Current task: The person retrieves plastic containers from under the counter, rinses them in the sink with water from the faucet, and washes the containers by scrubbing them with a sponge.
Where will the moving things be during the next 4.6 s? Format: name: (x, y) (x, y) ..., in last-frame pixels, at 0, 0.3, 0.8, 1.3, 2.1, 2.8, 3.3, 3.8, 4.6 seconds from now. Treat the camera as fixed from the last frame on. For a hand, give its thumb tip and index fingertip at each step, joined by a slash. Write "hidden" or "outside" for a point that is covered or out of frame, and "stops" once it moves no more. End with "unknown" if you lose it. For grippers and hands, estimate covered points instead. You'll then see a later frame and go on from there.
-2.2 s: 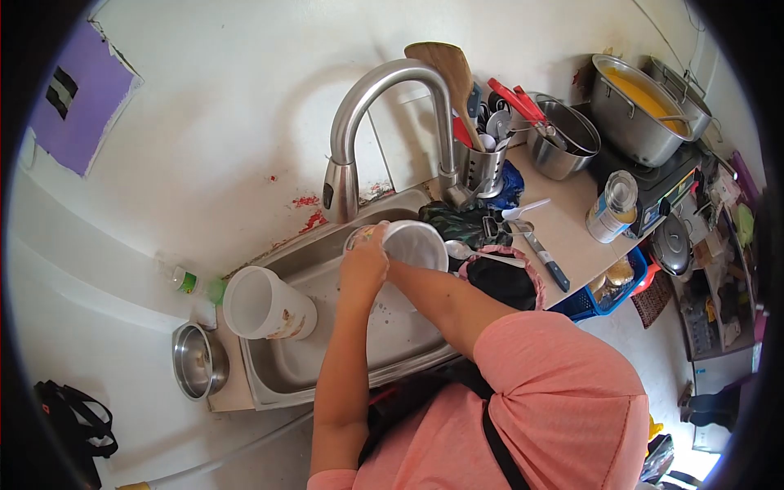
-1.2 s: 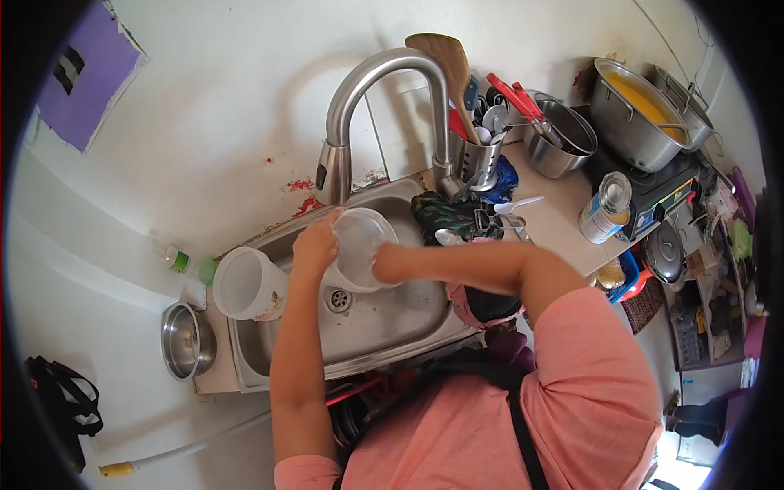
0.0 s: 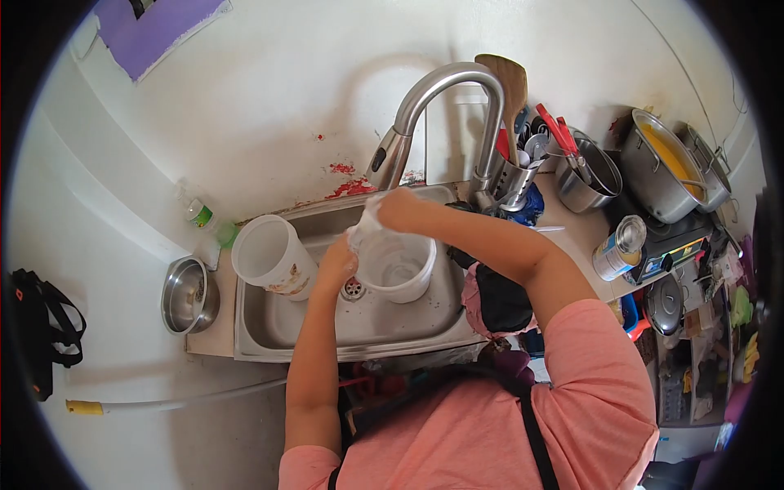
translucent plastic jar with colorful label: (397, 263) (400, 267) (400, 265) (392, 265) (377, 253) (374, 249) (381, 244) (385, 249) (417, 255)
soapy yellow sponge: (366, 224) (366, 225) (360, 225) (351, 226) (400, 223) (400, 237) (404, 230) (380, 263) hidden
left hand: (351, 250)/(353, 234) (352, 253)/(355, 238) (354, 253)/(352, 242) (344, 258)/(341, 248) (350, 251)/(342, 227) (351, 250)/(341, 224) (352, 237)/(353, 214) (354, 245)/(352, 229) (392, 236)/(391, 217)
right hand: (386, 226)/(387, 222) (387, 225)/(389, 222) (375, 222)/(375, 217) (366, 227)/(367, 227) (399, 217)/(396, 208) (404, 225)/(403, 216) (407, 224)/(405, 217) (381, 275)/(377, 266) (350, 230)/(352, 225)

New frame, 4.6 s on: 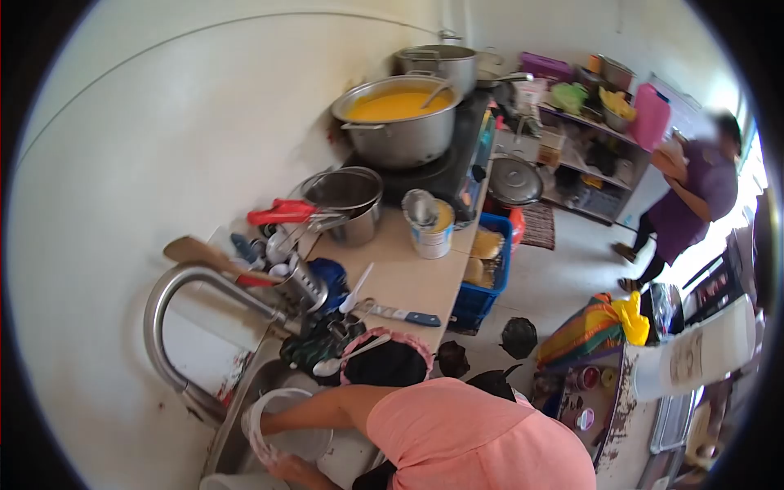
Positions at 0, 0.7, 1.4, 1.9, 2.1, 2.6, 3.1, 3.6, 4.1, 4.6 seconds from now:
translucent plastic jar with colorful label: (294, 429) (288, 424) (280, 420) (278, 424) (282, 421) (283, 427) (283, 427) (261, 437) (302, 469) (295, 467)
soapy yellow sponge: hidden hidden hidden hidden hidden hidden hidden (263, 465) (237, 456) (247, 435)
left hand: (264, 440)/(252, 423) (247, 420)/(241, 405) (242, 425)/(237, 411) (249, 433)/(238, 417) (254, 429)/(242, 414) (254, 436)/(243, 421) (258, 437)/(248, 423) (242, 461)/(236, 457) (239, 475)/(224, 468) (228, 468)/(242, 465)
right hand: (253, 433)/(250, 426) (266, 429)/(264, 424) (277, 420)/(277, 416) (273, 429)/(274, 425) (278, 428)/(279, 423) (284, 434)/(285, 430) (284, 445)/(284, 439) (276, 475)/(273, 467) (257, 474)/(246, 465) (240, 448)/(237, 442)

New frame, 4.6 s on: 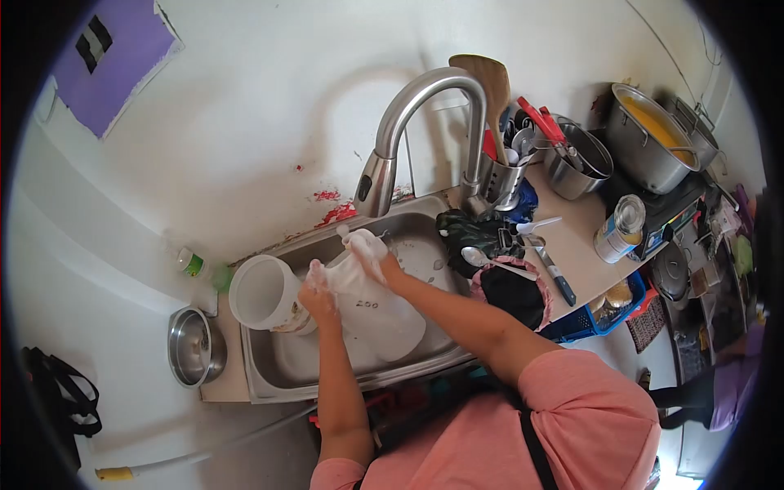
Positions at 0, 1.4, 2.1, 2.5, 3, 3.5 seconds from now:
translucent plastic jar with colorful label: (374, 309) (403, 304) (366, 281) (375, 265) (362, 279) (362, 273)
soapy yellow sponge: (365, 250) (374, 250) (396, 280) (406, 294) (374, 234) (396, 269)
left hand: (313, 262)/(325, 270) (349, 261)/(356, 273) (286, 296)/(292, 288) (366, 301)/(357, 292) (352, 303)/(341, 286) (326, 320)/(332, 294)
right hand: (346, 255)/(346, 248) (366, 252)/(368, 251) (400, 254)/(385, 263) (405, 259)/(390, 260) (366, 241)/(367, 235) (387, 262)/(389, 238)

